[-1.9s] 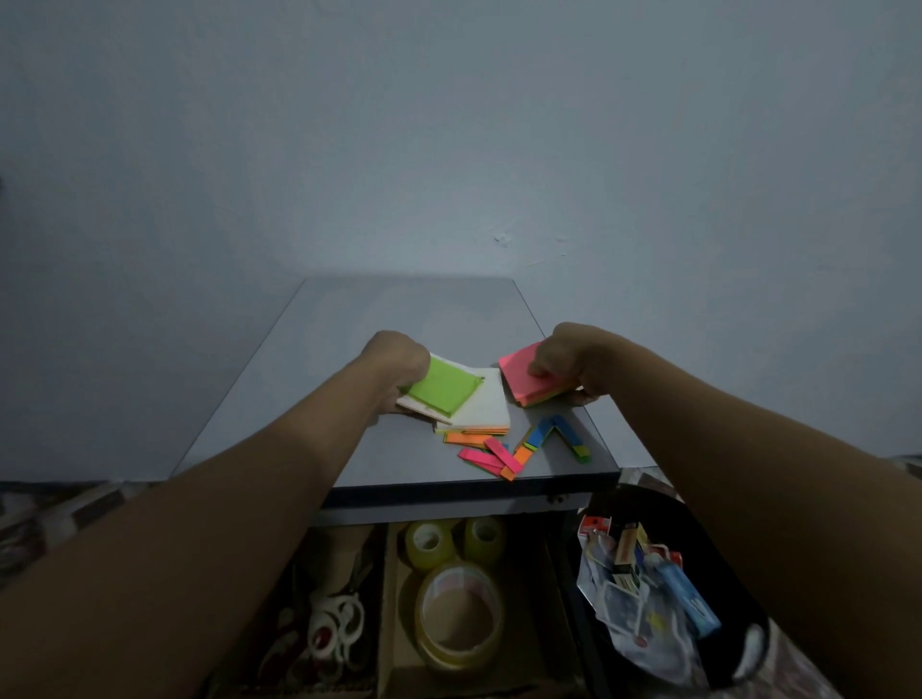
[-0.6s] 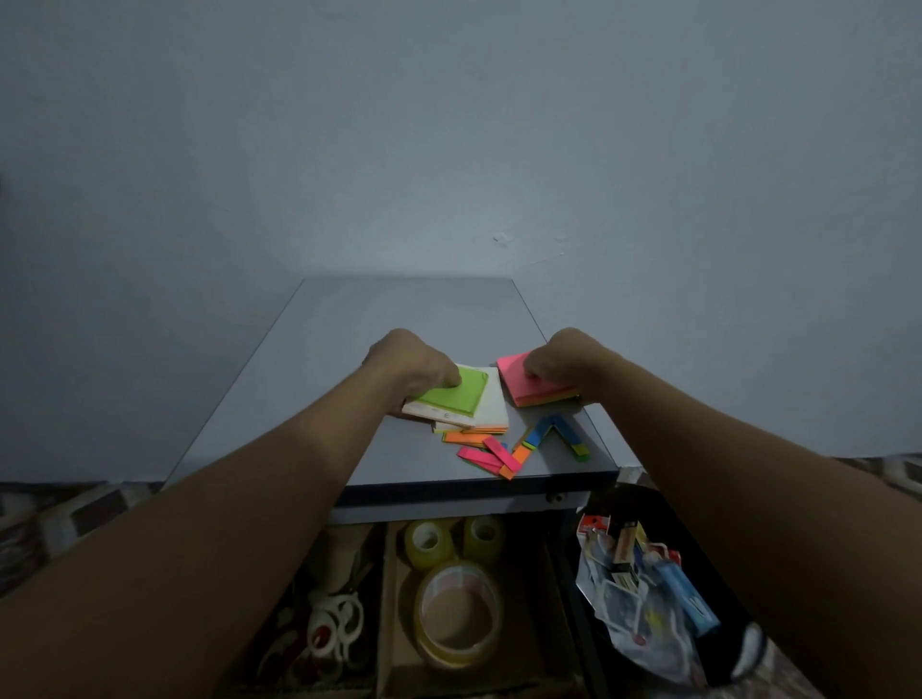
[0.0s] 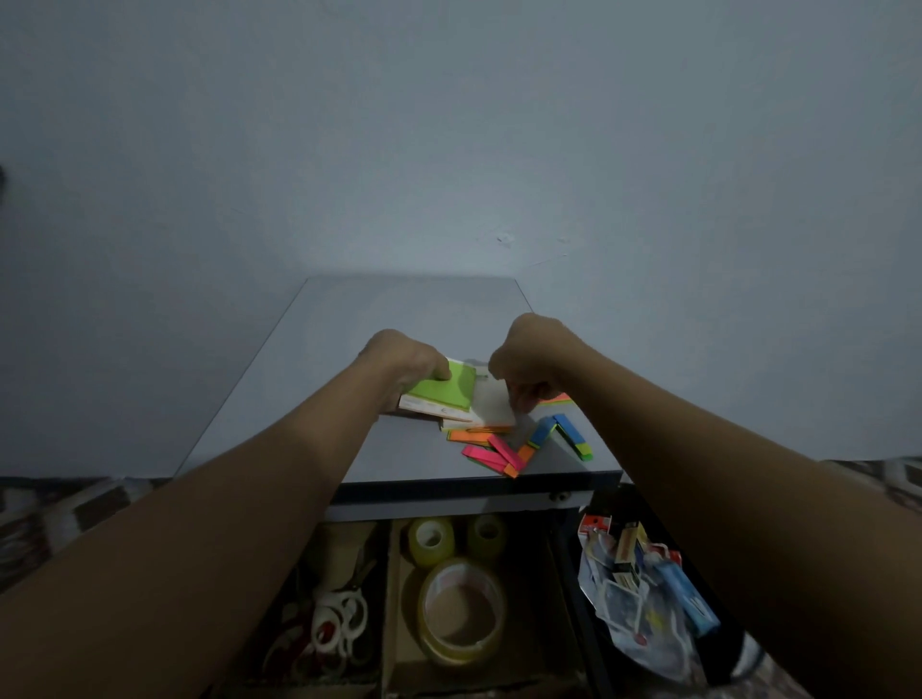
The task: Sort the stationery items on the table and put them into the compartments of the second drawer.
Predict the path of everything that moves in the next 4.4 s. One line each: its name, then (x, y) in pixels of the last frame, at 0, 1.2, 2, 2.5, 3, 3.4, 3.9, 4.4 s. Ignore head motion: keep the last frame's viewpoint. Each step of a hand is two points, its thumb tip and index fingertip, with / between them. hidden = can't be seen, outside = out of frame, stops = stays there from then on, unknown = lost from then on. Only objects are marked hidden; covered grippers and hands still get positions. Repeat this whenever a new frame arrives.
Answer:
green sticky note pad with white backing: (441, 389) (413, 375) (386, 380) (349, 426) (360, 512) (363, 534) (369, 545) (376, 544)
white-backed note pad: (490, 404) (460, 383) (463, 359) (473, 428) (483, 614) outside outside outside
left hand: (453, 379)/(428, 375) (393, 373)/(395, 365) (362, 375)/(362, 368) (322, 420)/(326, 406) (319, 515)/(325, 497) (323, 539)/(336, 520) (336, 551)/(347, 525) (344, 549)/(354, 525)
right hand: (506, 365)/(510, 384) (466, 362)/(467, 365) (490, 353)/(479, 352) (502, 423)/(479, 415) (503, 586)/(484, 575) outside outside outside

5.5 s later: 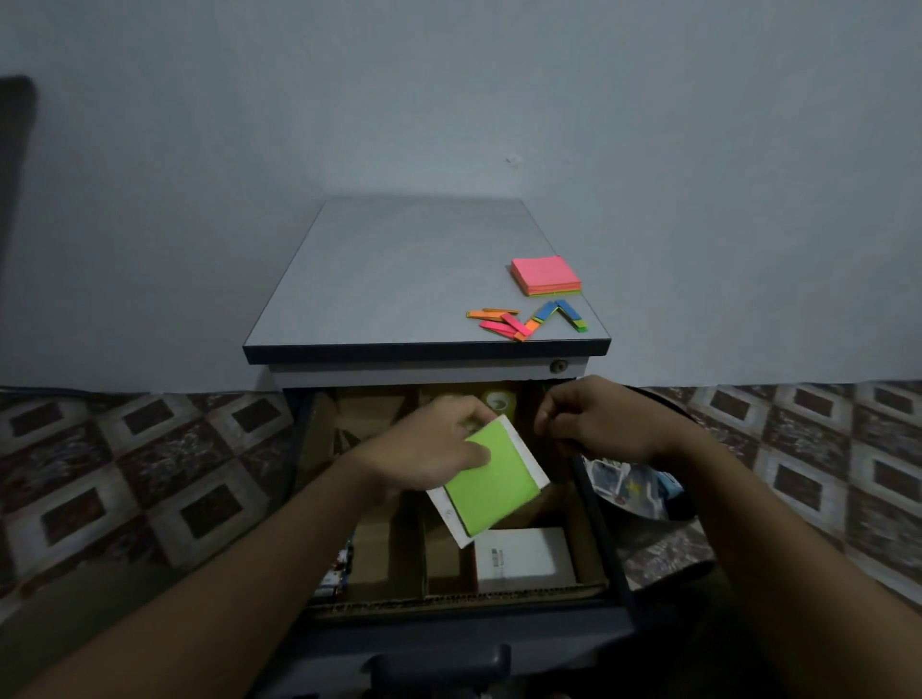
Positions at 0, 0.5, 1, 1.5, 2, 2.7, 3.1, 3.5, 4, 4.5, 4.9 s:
green sticky note pad with white backing: (490, 480) (535, 554) (550, 571) (516, 551) stops
pink sticky note pad: (545, 274) (545, 274) (545, 274) (545, 274) (545, 274) (551, 268) (549, 261) (538, 258) (548, 265) (563, 259) (589, 275)
green sticky note pad: hidden hidden hidden hidden hidden (556, 285) (515, 275) (501, 272) (484, 268) (470, 269) (458, 294)
left hand: (487, 450)/(500, 431) (543, 537)/(565, 521) (530, 531)/(535, 527) (542, 452)/(535, 470) (487, 288)/(493, 286) (516, 272)/(524, 269) (511, 263)/(516, 264) unknown
right hand: (555, 421)/(541, 432) (558, 414)/(545, 423) (547, 412)/(535, 419) (561, 370)/(554, 350) (579, 312)/(570, 303) (575, 265)/(581, 271) (563, 260)/(570, 259) (556, 257)/(555, 256) (567, 263)/(563, 259) (580, 258)/(578, 252) (608, 279)/(608, 273)

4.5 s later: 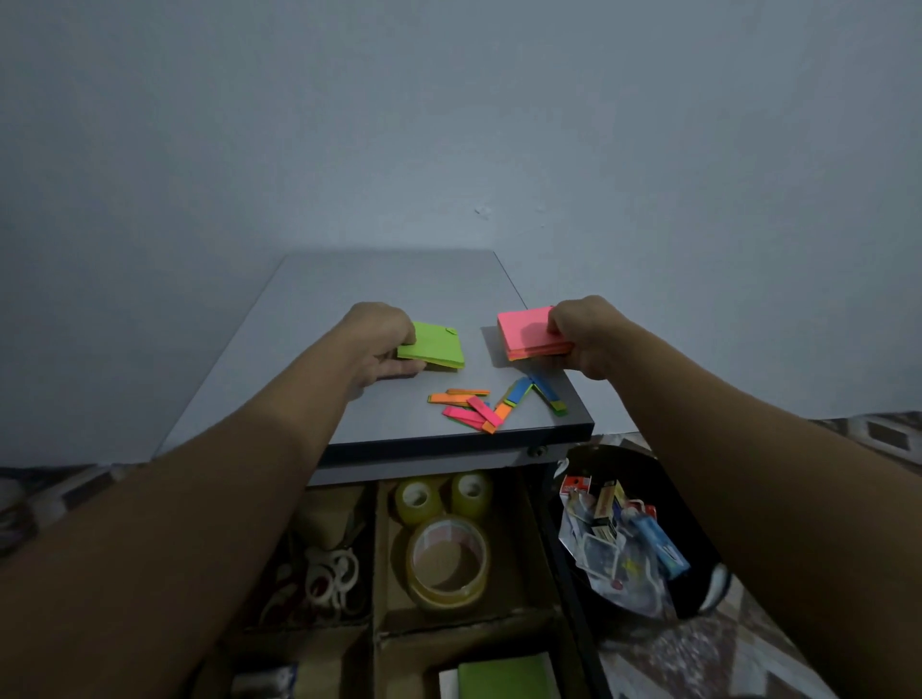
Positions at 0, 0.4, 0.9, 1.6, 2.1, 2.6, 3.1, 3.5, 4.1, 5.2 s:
pink sticky note pad: (534, 331) (563, 355) (570, 467) (561, 540) (551, 582) (527, 687) outside outside outside outside
green sticky note pad: (431, 344) (412, 385) (485, 595) outside outside outside hidden hidden hidden hidden
left hand: (410, 342)/(411, 324) (388, 382)/(404, 353) (456, 564)/(485, 516) (513, 671)/(552, 627) (522, 696)/(534, 655) (411, 586)/(419, 582) (392, 588)/(397, 589) (390, 581)/(396, 592) (390, 586)/(390, 606) (412, 542)/(416, 555)
right hand: (554, 326)/(551, 322) (586, 357)/(585, 351) (596, 471)/(580, 468) (590, 532)/(570, 528) (575, 567)/(557, 557) (522, 649)/(496, 634) (512, 652)/(498, 618) outside outside (464, 663)/(446, 662)

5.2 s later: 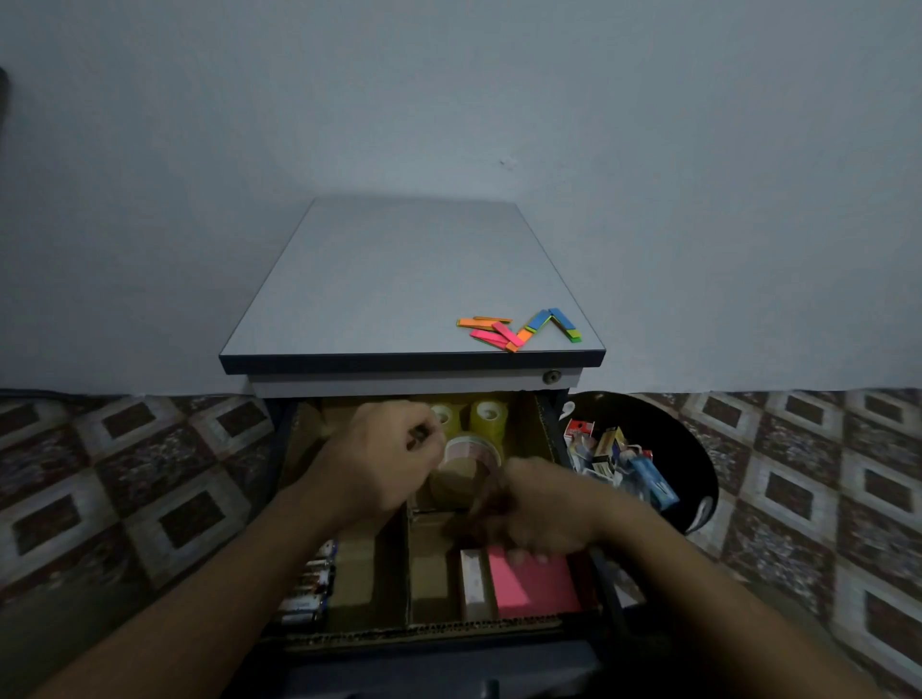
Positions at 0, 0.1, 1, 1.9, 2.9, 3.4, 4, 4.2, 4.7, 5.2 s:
blue and yellow page flag stack: (536, 321) (536, 321) (547, 314) (535, 320) (438, 296) (438, 271) (440, 282) (442, 281) (441, 280) (446, 287)
blue, green and pink page flag stack: (565, 324) (565, 324) (573, 327) (575, 329) (537, 300) (530, 278) (527, 278) stops
left hand: (443, 432)/(445, 443) (454, 404)/(459, 415) (543, 317)/(516, 315) (543, 319)/(526, 309) (432, 291)/(444, 281) (435, 275)/(443, 267) (441, 284)/(444, 276) (443, 284)/(446, 277) (434, 280)/(449, 258) (441, 282)/(453, 259)
right hand: (483, 527)/(468, 530) (495, 482)/(485, 493) (555, 316)/(578, 315) (553, 319)/(571, 321) (543, 294)/(547, 288) (532, 281)/(534, 280) (526, 279)/(527, 276) (524, 282)/(525, 277) (530, 280)/(527, 236) (526, 275)/(520, 253)

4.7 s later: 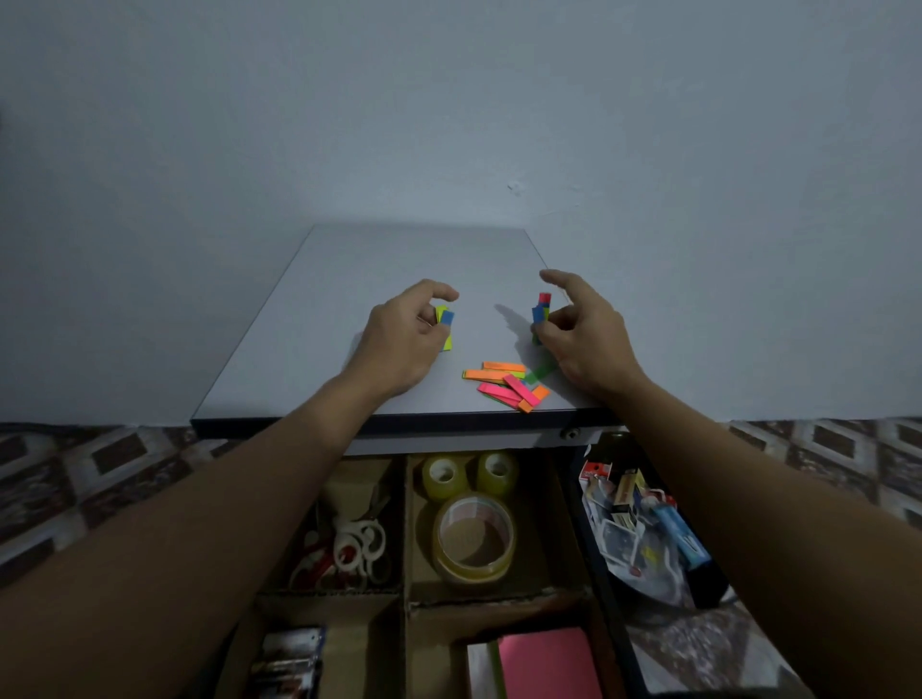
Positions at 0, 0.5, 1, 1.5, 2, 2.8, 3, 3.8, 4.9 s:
blue, green and pink page flag stack: (540, 317) (536, 317) (538, 321) (533, 334) (539, 335) (536, 321) (535, 322) (531, 339) (532, 335)
left hand: (437, 324)/(455, 301) (445, 328)/(458, 301) (426, 324)/(445, 315) (439, 327)/(448, 329) (425, 331)/(443, 335) (445, 319)/(442, 317) (441, 328)/(441, 320) (421, 334)/(435, 335) (417, 321)/(433, 325)
right hand: (544, 324)/(541, 275) (540, 319)/(533, 294) (550, 319)/(536, 307) (556, 327)/(538, 322) (556, 339)/(539, 336) (539, 325)/(535, 321) (537, 327)/(533, 320) (543, 333)/(539, 331) (541, 339)/(525, 334)

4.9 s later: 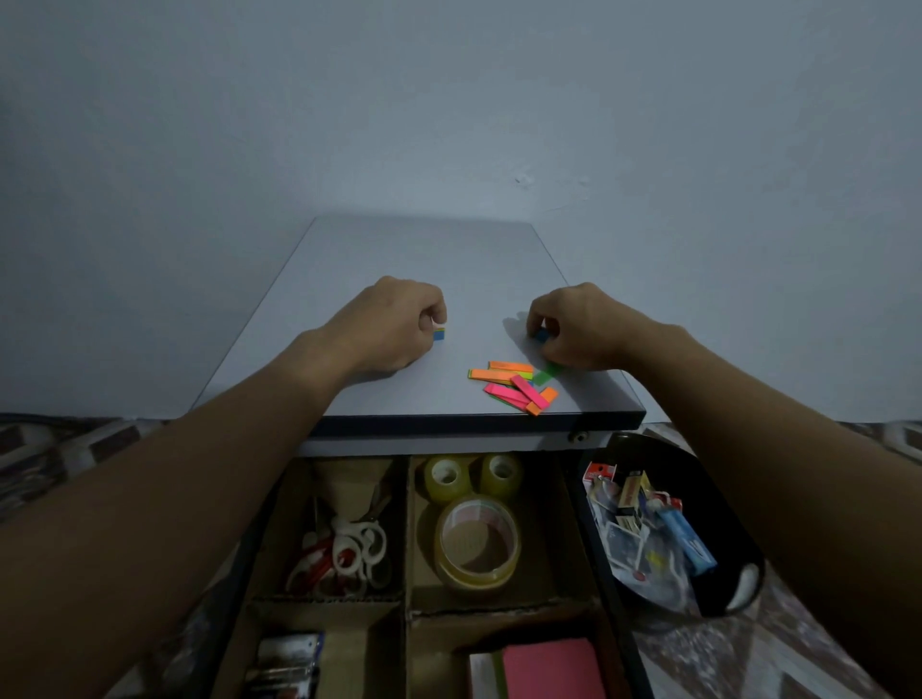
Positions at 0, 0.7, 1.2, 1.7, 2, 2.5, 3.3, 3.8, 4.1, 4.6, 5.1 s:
blue and yellow page flag stack: (438, 334) (433, 334) (433, 344) (456, 405) (484, 550) (421, 574) (397, 554) stops
blue, green and pink page flag stack: (540, 334) (542, 336) (544, 337) (555, 333) (564, 346) (475, 586) hidden hidden hidden (424, 689) (424, 689)
left hand: (422, 318)/(438, 322) (413, 320)/(432, 331) (416, 326)/(434, 339) (443, 409)/(461, 403) (465, 538)/(488, 543) (412, 576)/(423, 569) (390, 561)/(398, 549) stops
right hand: (550, 339)/(533, 333) (562, 330)/(548, 332) (568, 331)/(550, 334) (574, 330)/(557, 328) (583, 347)/(567, 341) (483, 583)/(488, 583) (438, 666)/(431, 648) (428, 661)/(434, 654) (425, 666)/(437, 659) outside outside

